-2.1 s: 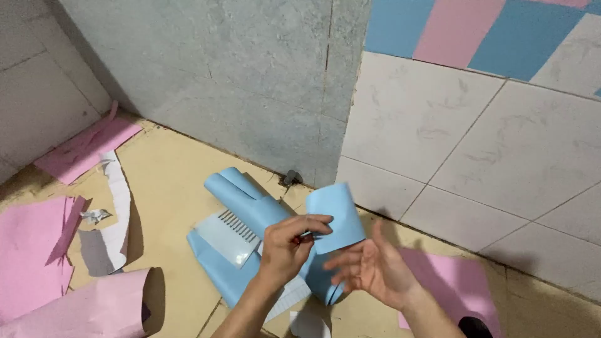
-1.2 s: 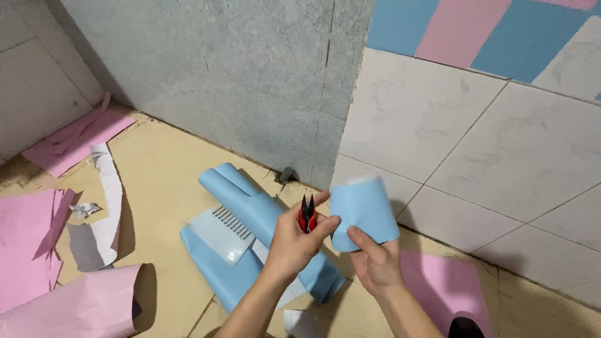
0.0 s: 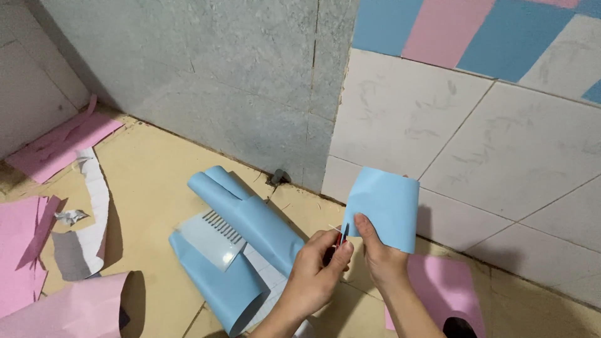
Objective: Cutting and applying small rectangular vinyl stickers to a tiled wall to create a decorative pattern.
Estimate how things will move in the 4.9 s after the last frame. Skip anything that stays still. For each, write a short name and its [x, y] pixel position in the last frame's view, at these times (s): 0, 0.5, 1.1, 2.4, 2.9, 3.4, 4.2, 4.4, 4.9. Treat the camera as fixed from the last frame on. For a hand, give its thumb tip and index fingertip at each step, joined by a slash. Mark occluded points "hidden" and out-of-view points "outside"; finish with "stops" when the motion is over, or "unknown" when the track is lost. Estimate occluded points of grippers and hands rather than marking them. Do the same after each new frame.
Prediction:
small blue vinyl sticker piece: [383, 208] [378, 207] [375, 206] [368, 212] [366, 215] [363, 217] [359, 221] stops
red-handled thread snips: [337, 243] [337, 234] [336, 235] [332, 233] [328, 230] [325, 227] [323, 228] [322, 227] [319, 224]
left hand: [349, 247]/[350, 253] [347, 242]/[350, 231] [345, 243]/[347, 228] [342, 238]/[343, 220] [339, 235]/[340, 221] [335, 232]/[336, 218] [332, 230]/[334, 215] [331, 229]/[333, 213] [328, 228]/[328, 208]
right hand: [361, 222]/[373, 203] [356, 227]/[369, 211] [355, 228]/[366, 210] [348, 235]/[358, 217] [347, 238]/[357, 218] [343, 241]/[354, 217] [342, 249]/[349, 222] stops

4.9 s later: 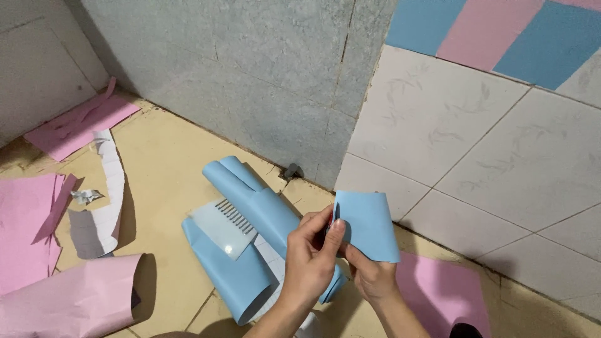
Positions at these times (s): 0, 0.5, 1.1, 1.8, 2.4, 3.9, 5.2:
small blue vinyl sticker piece: [366, 224] [362, 227] [357, 229] [354, 222] [366, 210] [385, 226] [360, 246]
red-handled thread snips: [332, 222] [326, 219] [320, 215] [281, 215] [300, 220] hidden [303, 224]
left hand: [342, 226]/[342, 206] [337, 223]/[338, 203] [331, 218]/[331, 200] [271, 186]/[277, 169] [330, 220]/[330, 216] [343, 248]/[345, 250] [334, 229]/[330, 230]
right hand: [350, 251]/[361, 223] [346, 252]/[351, 238] [339, 256]/[347, 229] [338, 252]/[346, 229] [350, 246]/[357, 208] [420, 238]/[375, 188] [355, 227]/[362, 226]

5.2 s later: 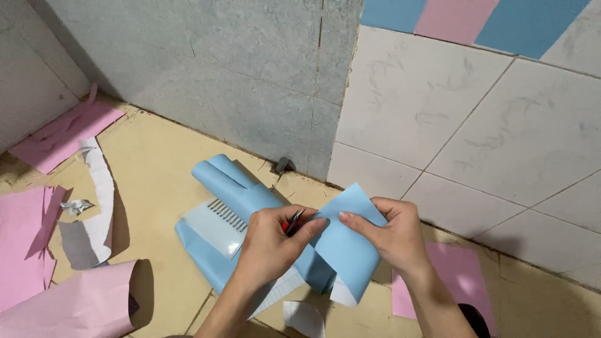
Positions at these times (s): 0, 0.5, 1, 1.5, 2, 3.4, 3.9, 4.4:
small blue vinyl sticker piece: [350, 239] [366, 229] [362, 229] [355, 231] [356, 230] [347, 237] [341, 241] [337, 245]
red-handled thread snips: [291, 223] [303, 239] [305, 246] [305, 240] [306, 242] [304, 238] stops
left hand: [322, 225]/[319, 225] [306, 253]/[311, 224] [312, 258]/[321, 244] [313, 252]/[311, 253] [311, 254]/[312, 251] [307, 250]/[311, 244] [315, 246]/[296, 256] [312, 250]/[295, 257]
right hand: [345, 220]/[353, 219] [370, 211]/[378, 211] [366, 216]/[378, 213] [359, 224]/[367, 221] [361, 224]/[371, 221] [354, 227]/[363, 235] [344, 227]/[369, 251] [341, 226]/[362, 250]

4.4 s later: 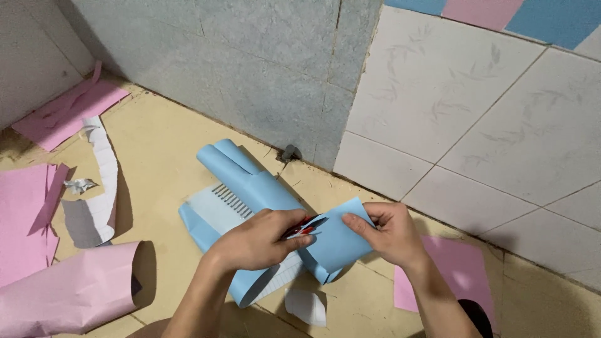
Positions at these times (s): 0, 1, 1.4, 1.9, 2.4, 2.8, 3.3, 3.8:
small blue vinyl sticker piece: [339, 236] [331, 239] [328, 240] [325, 242] [321, 245] [319, 248] [317, 250] [315, 245]
red-handled thread snips: [303, 228] [306, 227] [307, 225] [309, 225] [310, 225] [310, 225] [312, 225] [307, 214]
left hand: [314, 240]/[296, 246] [314, 237]/[294, 244] [316, 236]/[294, 243] [318, 233]/[300, 241] [314, 240]/[298, 246] [313, 239]/[297, 248] [317, 235]/[301, 244] [313, 223]/[308, 227]
right hand: [344, 217]/[364, 241] [338, 218]/[357, 243] [335, 217]/[340, 238] [330, 219]/[341, 241] [325, 223]/[338, 245] [322, 225]/[338, 248] [319, 227]/[342, 247] [322, 224]/[343, 245]

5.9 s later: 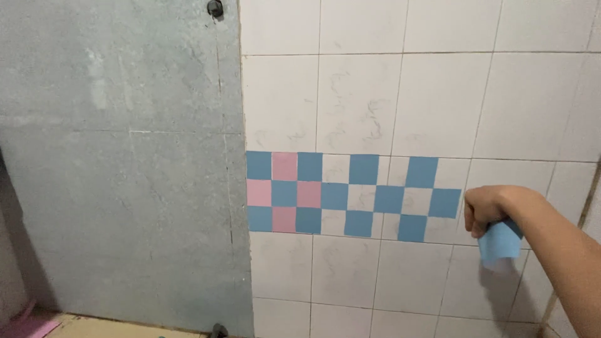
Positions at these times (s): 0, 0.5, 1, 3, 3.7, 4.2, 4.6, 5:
small blue vinyl sticker piece: [501, 244] [480, 265] [463, 273] [474, 250] [490, 237] [487, 229] [439, 252] [382, 272]
right hand: [478, 240]/[471, 236] [458, 259]/[451, 254] [436, 259]/[426, 255] [480, 256]/[479, 249] [491, 232]/[505, 230] [485, 229]/[511, 219] [455, 258]/[458, 256] [394, 306]/[392, 289]

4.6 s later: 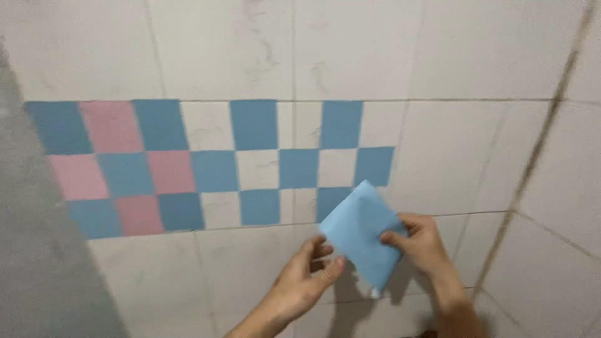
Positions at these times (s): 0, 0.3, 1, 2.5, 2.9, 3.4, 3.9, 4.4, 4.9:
small blue vinyl sticker piece: [363, 233] [289, 280] [326, 256] [354, 244] [440, 136] [451, 118] [455, 119] [456, 121] [449, 122]
left hand: [343, 258]/[323, 242] [268, 266]/[266, 271] [306, 280]/[307, 272] [316, 252]/[316, 248] [399, 139]/[395, 148] [311, 118]/[322, 84] [306, 121]/[320, 89] [305, 125]/[319, 90] [305, 128]/[319, 100]
right hand: [382, 239]/[386, 236] [308, 318]/[306, 291] [350, 246]/[353, 233] [385, 229]/[397, 221] [407, 158]/[423, 129] [409, 143]/[425, 111] [412, 143]/[422, 111] [413, 146]/[419, 114] [423, 127]/[433, 94]

